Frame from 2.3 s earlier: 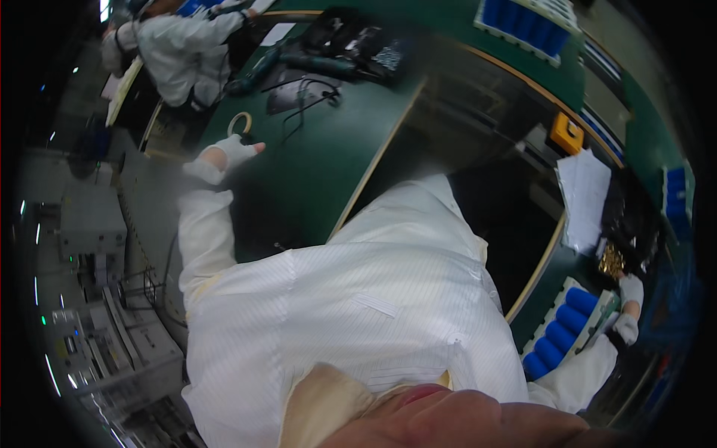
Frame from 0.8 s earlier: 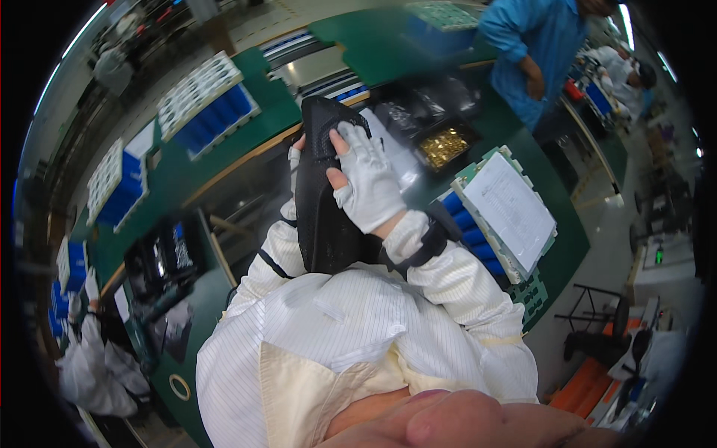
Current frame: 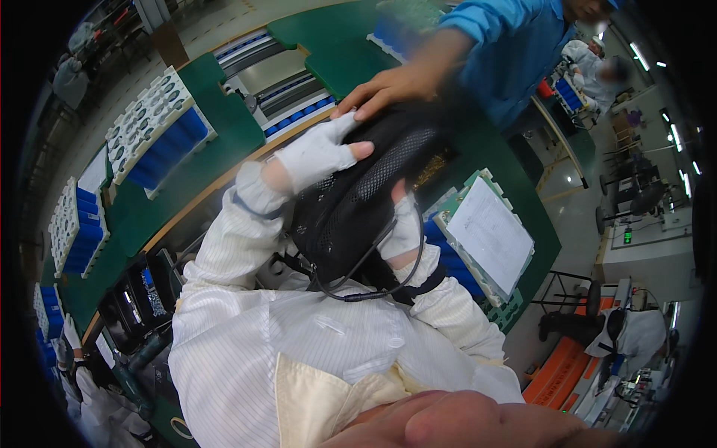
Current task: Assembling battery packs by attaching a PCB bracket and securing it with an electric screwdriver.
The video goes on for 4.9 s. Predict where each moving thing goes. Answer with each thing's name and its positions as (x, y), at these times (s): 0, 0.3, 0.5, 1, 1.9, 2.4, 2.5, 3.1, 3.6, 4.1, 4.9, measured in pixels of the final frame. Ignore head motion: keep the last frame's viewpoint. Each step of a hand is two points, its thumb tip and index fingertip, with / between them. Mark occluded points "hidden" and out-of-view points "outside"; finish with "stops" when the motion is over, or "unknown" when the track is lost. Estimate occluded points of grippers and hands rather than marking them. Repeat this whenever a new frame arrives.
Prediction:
black mesh zip pouch: (364, 190) (367, 187) (366, 193) (369, 124) (444, 89) (487, 94) (492, 91) (491, 81) (490, 83) outside (351, 279)
left hand: (374, 144)/(380, 127) (341, 187)/(345, 172) (349, 192)/(350, 175) (340, 112)/(352, 93) (461, 42)/(458, 57) (502, 50)/(501, 68) (506, 54)/(505, 73) (505, 55)/(501, 67) (490, 29)/(486, 43) (369, 16)/(385, 12) (169, 293)/(239, 180)
right hand: (404, 176)/(379, 163) (409, 175)/(383, 167) (416, 165)/(384, 158) (443, 108)/(399, 98) (449, 155)/(472, 76) (516, 119)/(518, 70) (518, 121)/(520, 73) (517, 106)/(525, 68) (503, 109)/(526, 81) (530, 147)/(545, 128) (331, 350)/(530, 256)

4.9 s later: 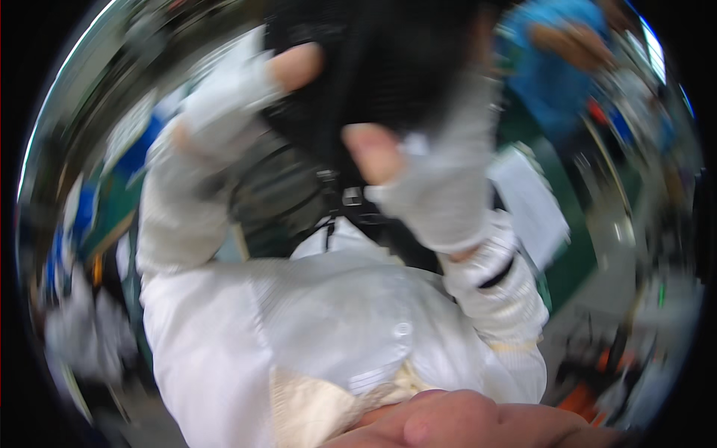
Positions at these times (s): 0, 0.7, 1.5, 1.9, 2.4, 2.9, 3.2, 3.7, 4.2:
black mesh zip pouch: (375, 73) (203, 345) hidden hidden hidden hidden hidden hidden hidden
left hand: (256, 54)/(318, 42) (196, 362)/(190, 353) (331, 185)/(339, 170) (317, 247)/(318, 239) (322, 231)/(318, 224) (380, 224)/(378, 189) (387, 223)/(389, 187) (384, 219)/(381, 187) (391, 215)/(389, 185)
right hand: (346, 135)/(479, 27) (248, 298)/(174, 277) (367, 176)/(351, 135) (413, 167)/(409, 139) (416, 178)/(413, 158) (415, 179)/(417, 167) (413, 179)/(417, 170) stops

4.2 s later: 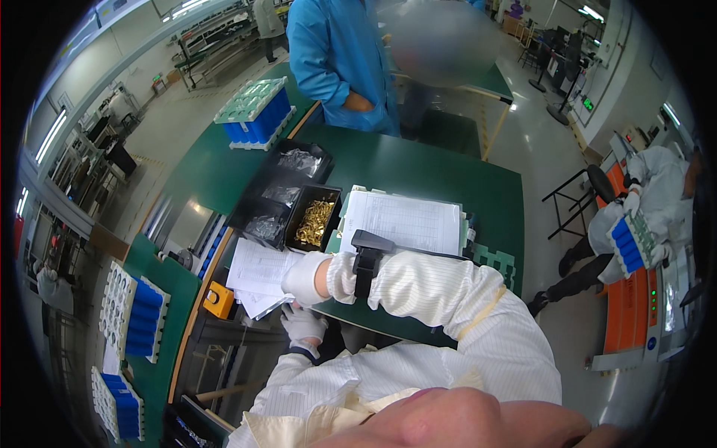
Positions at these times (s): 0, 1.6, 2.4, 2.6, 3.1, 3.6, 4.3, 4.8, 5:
left hand: (325, 319)/(302, 298) (315, 307)/(296, 295) (321, 314)/(304, 300) stops
right hand: (301, 305)/(301, 291) (294, 327)/(290, 317) (344, 357)/(341, 343) (343, 356)/(339, 343) (343, 355)/(339, 342) (343, 357)/(338, 344) (340, 365)/(335, 350) (339, 364)/(335, 348) (364, 331)/(364, 314)

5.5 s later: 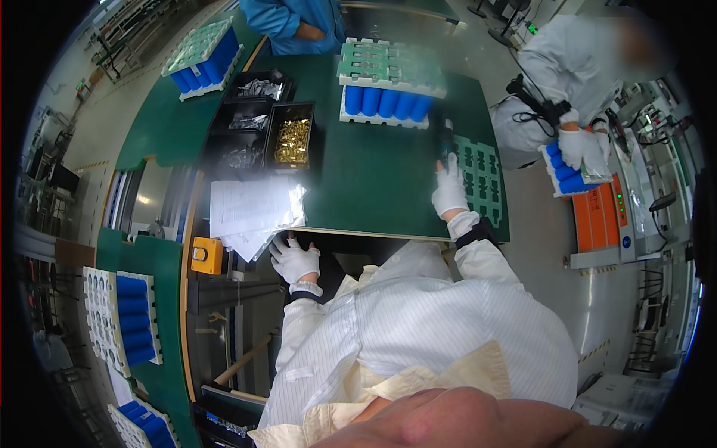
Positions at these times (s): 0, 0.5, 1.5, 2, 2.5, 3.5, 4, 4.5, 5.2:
blue-cell battery pack with white holders: (389, 85) (389, 85) (389, 85) (378, 91) (384, 92) (395, 121) (385, 126) (388, 184) (395, 145)
green slotted PCB bracket: (390, 63) (392, 64) (318, 217) (348, 182) (352, 183) (304, 230) (274, 244) (262, 263) (251, 278)
left hand: (311, 245)/(290, 232) (309, 248)/(287, 238) (301, 239)/(304, 235) (335, 198)/(339, 200) (338, 196)/(342, 197) (277, 250)/(295, 237) (246, 268)/(260, 253) (234, 286)/(247, 270) (223, 302)/(236, 284)
right hand: (443, 186)/(438, 161) (452, 86)/(455, 89) (289, 61)/(288, 60) (346, 36)/(362, 48) (353, 32)/(367, 42) (344, 128)/(353, 126) (380, 67)/(394, 72) (384, 170)/(397, 156) (379, 152)/(388, 143)

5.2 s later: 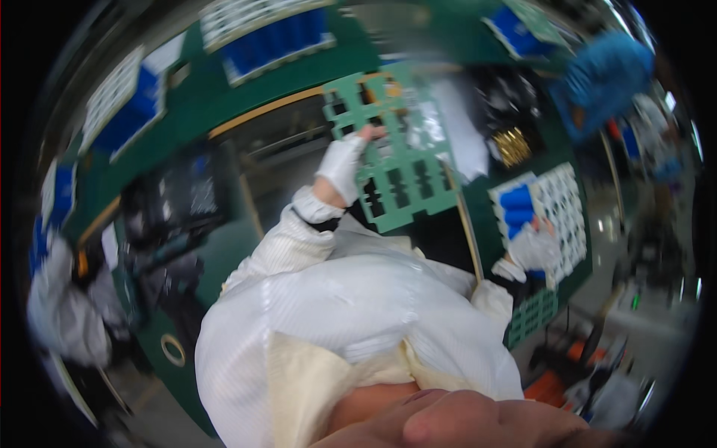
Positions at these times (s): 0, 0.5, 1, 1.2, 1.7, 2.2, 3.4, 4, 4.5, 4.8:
green slotted PCB bracket: (390, 146) (188, 228) (176, 303) (176, 273) stops
green slotted PCB bracket: (532, 317) (532, 317) (532, 317) (532, 317) (525, 305) (541, 325) (555, 218) (546, 217) stops
left hand: (365, 126)/(385, 133) (136, 227)/(143, 215) (144, 286)/(137, 277) (129, 175)/(120, 171) (466, 117)/(473, 105) (515, 169)/(525, 152) (534, 181)/(538, 169) (522, 181)/(525, 173) stops
right hand: (536, 215)/(544, 219) (534, 212)/(553, 212) (525, 216)/(538, 207) (518, 221)/(535, 208) (539, 317)/(546, 324) (548, 348)/(544, 345) (576, 286)/(586, 280) (554, 268)/(571, 265) (561, 268)/(572, 265) (560, 270)/(567, 265)

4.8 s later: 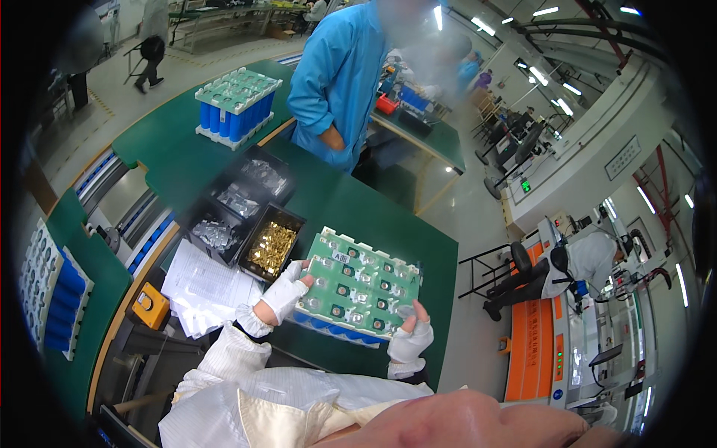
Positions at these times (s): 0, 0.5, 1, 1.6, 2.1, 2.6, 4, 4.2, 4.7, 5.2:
blue-cell battery pack with white holders: (356, 291) (355, 295) (344, 303) (334, 303) stops
green slotted PCB bracket: (358, 284) (356, 290) (341, 300) (332, 300) stops
left hand: (314, 281)/(314, 269) (313, 294)/(309, 278) (314, 296)/(310, 278) (241, 258)/(241, 251) (258, 228)/(261, 222) (244, 203)/(244, 202) (248, 194)/(251, 194) (280, 219)/(281, 220) (283, 235)/(278, 223) (281, 236)/(280, 229)
right hand: (411, 315)/(416, 301) (366, 248)/(361, 237) (274, 258)/(284, 258) (298, 213)/(297, 212) (303, 214)/(303, 212) (302, 222)/(299, 222) (303, 202)/(301, 200) stops

